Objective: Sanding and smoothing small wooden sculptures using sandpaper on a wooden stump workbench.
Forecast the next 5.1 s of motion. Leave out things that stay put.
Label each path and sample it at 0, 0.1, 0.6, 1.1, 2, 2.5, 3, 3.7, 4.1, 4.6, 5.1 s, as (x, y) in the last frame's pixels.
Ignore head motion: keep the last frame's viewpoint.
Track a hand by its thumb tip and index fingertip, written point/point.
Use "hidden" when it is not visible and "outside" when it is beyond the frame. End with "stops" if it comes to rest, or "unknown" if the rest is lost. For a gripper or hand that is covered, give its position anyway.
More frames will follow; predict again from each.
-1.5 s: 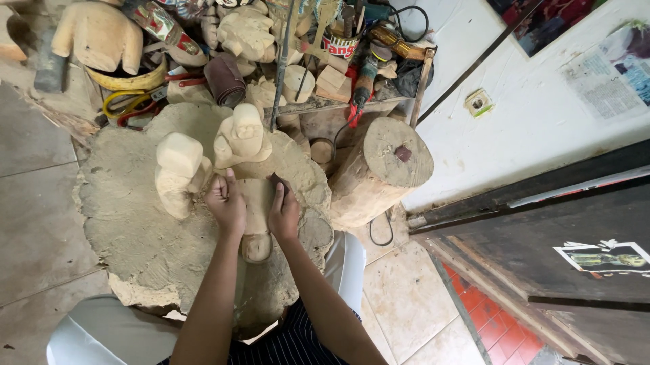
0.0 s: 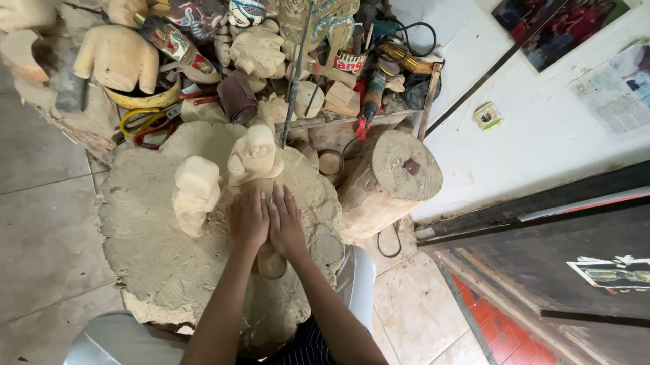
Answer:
right hand: (271, 207)/(274, 186) (268, 201)/(269, 181) (274, 217)/(279, 192) (278, 214)/(281, 193) (275, 219)/(277, 193) (273, 219)/(275, 192) (273, 208)/(272, 182) (273, 215)/(274, 189) (276, 189)/(270, 176) (276, 210)/(272, 184) (301, 196)/(294, 183)

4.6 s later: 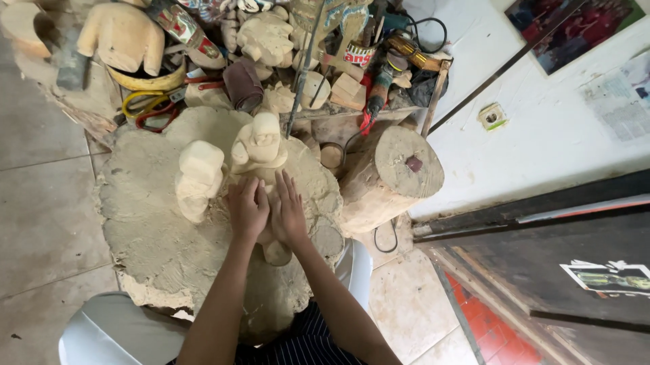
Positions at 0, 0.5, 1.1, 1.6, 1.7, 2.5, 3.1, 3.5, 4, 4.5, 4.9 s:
small dark maroon piece of sandpaper: hidden hidden hidden hidden hidden hidden hidden hidden (296, 233) (298, 200) (284, 204)
right hand: (279, 200)/(275, 174) (304, 187)/(297, 174) (296, 170)/(286, 159) (263, 180)/(265, 164) (263, 180)/(264, 163) (275, 184)/(280, 164) (280, 207)/(289, 186) (292, 193)/(297, 181) (287, 237)/(302, 218) (299, 202)/(297, 195) (290, 213)/(280, 201)

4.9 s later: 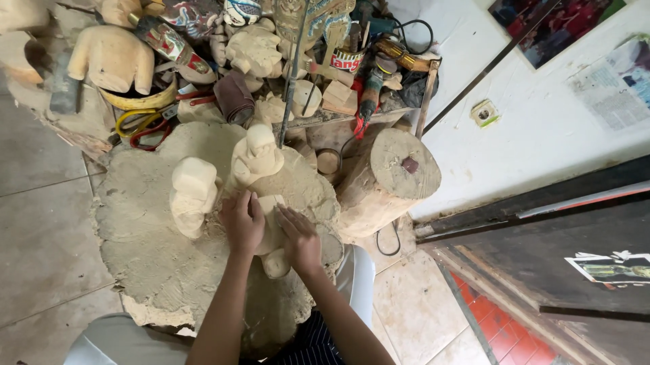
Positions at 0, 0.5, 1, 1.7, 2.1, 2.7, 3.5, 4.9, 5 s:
right hand: (285, 221)/(275, 209) (282, 216)/(274, 204) (281, 202)/(270, 194) (277, 209)/(266, 200) (282, 226)/(270, 217) (289, 231)/(274, 216) (283, 209)/(270, 197) (279, 235)/(273, 222) (273, 222)/(268, 209)

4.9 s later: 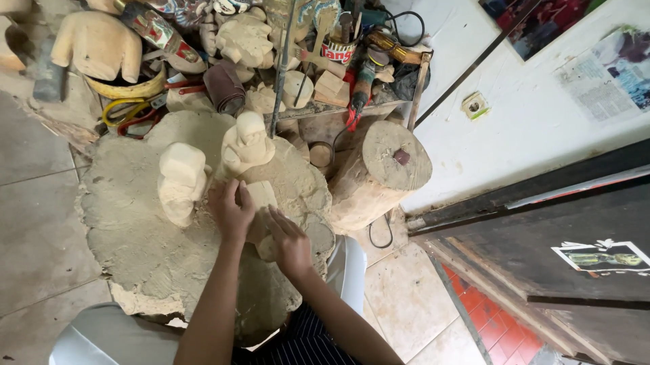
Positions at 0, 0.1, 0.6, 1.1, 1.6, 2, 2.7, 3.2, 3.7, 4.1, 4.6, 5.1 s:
right hand: (269, 223)/(262, 210) (262, 210)/(258, 197) (274, 232)/(264, 218) (276, 199)/(260, 183) (277, 192)/(260, 178) (274, 209)/(260, 197) (273, 192)/(260, 183) (267, 220)/(259, 211) (269, 228)/(260, 217) (262, 207)/(257, 197) (261, 194)/(255, 186) (261, 201)/(255, 192)

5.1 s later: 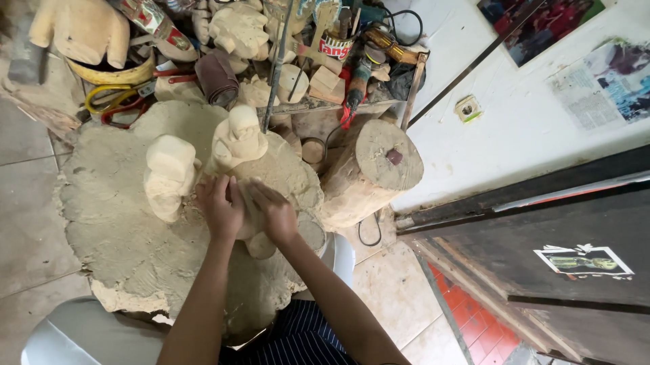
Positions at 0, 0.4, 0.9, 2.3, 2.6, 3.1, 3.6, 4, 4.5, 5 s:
small dark maroon piece of sandpaper: hidden hidden hidden (279, 224) (276, 226) (277, 227) (278, 229) (277, 227) (283, 216) (272, 198)
left hand: (233, 177)/(232, 192) (234, 178)/(234, 190) (234, 177)/(233, 190) (265, 231)/(277, 210) (242, 212)/(238, 182) (261, 202)/(260, 177) (251, 199)/(258, 179) (252, 195)/(246, 168) (274, 233)/(214, 197) (261, 234)/(210, 198)
right hand: (254, 199)/(248, 190) (258, 220)/(253, 210) (267, 209)/(256, 197) (284, 220)/(281, 215) (283, 221)/(280, 215) (282, 223)/(278, 218) (282, 225)/(278, 220) (283, 224)/(280, 218) (287, 212)/(288, 203) (272, 196)/(265, 187)

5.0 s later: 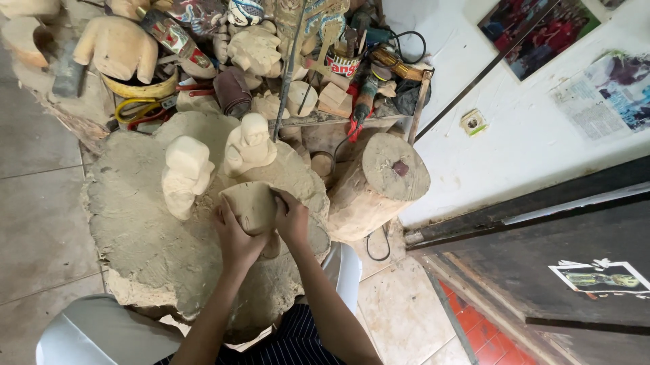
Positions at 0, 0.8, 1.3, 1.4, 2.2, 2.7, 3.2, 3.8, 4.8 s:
small dark maroon piece of sandpaper: (278, 199) (278, 205) (274, 212) (273, 207) (270, 219) (268, 216) (265, 215) (268, 206) (274, 191)
left hand: (267, 231)/(220, 196) (280, 232)/(247, 178) (275, 227)/(240, 179) (275, 226)/(238, 179) (272, 226)/(235, 180) (274, 227)/(231, 180) (268, 228)/(226, 180) (273, 227)/(232, 180) (277, 228)/(236, 180)
right hand: (279, 196)/(273, 188) (287, 213)/(276, 200) (283, 222)/(270, 208) (282, 218)/(269, 203) (281, 226)/(266, 214) (280, 224)/(264, 212) (275, 223)/(259, 213) (278, 212)/(264, 202) (281, 201)/(268, 188)

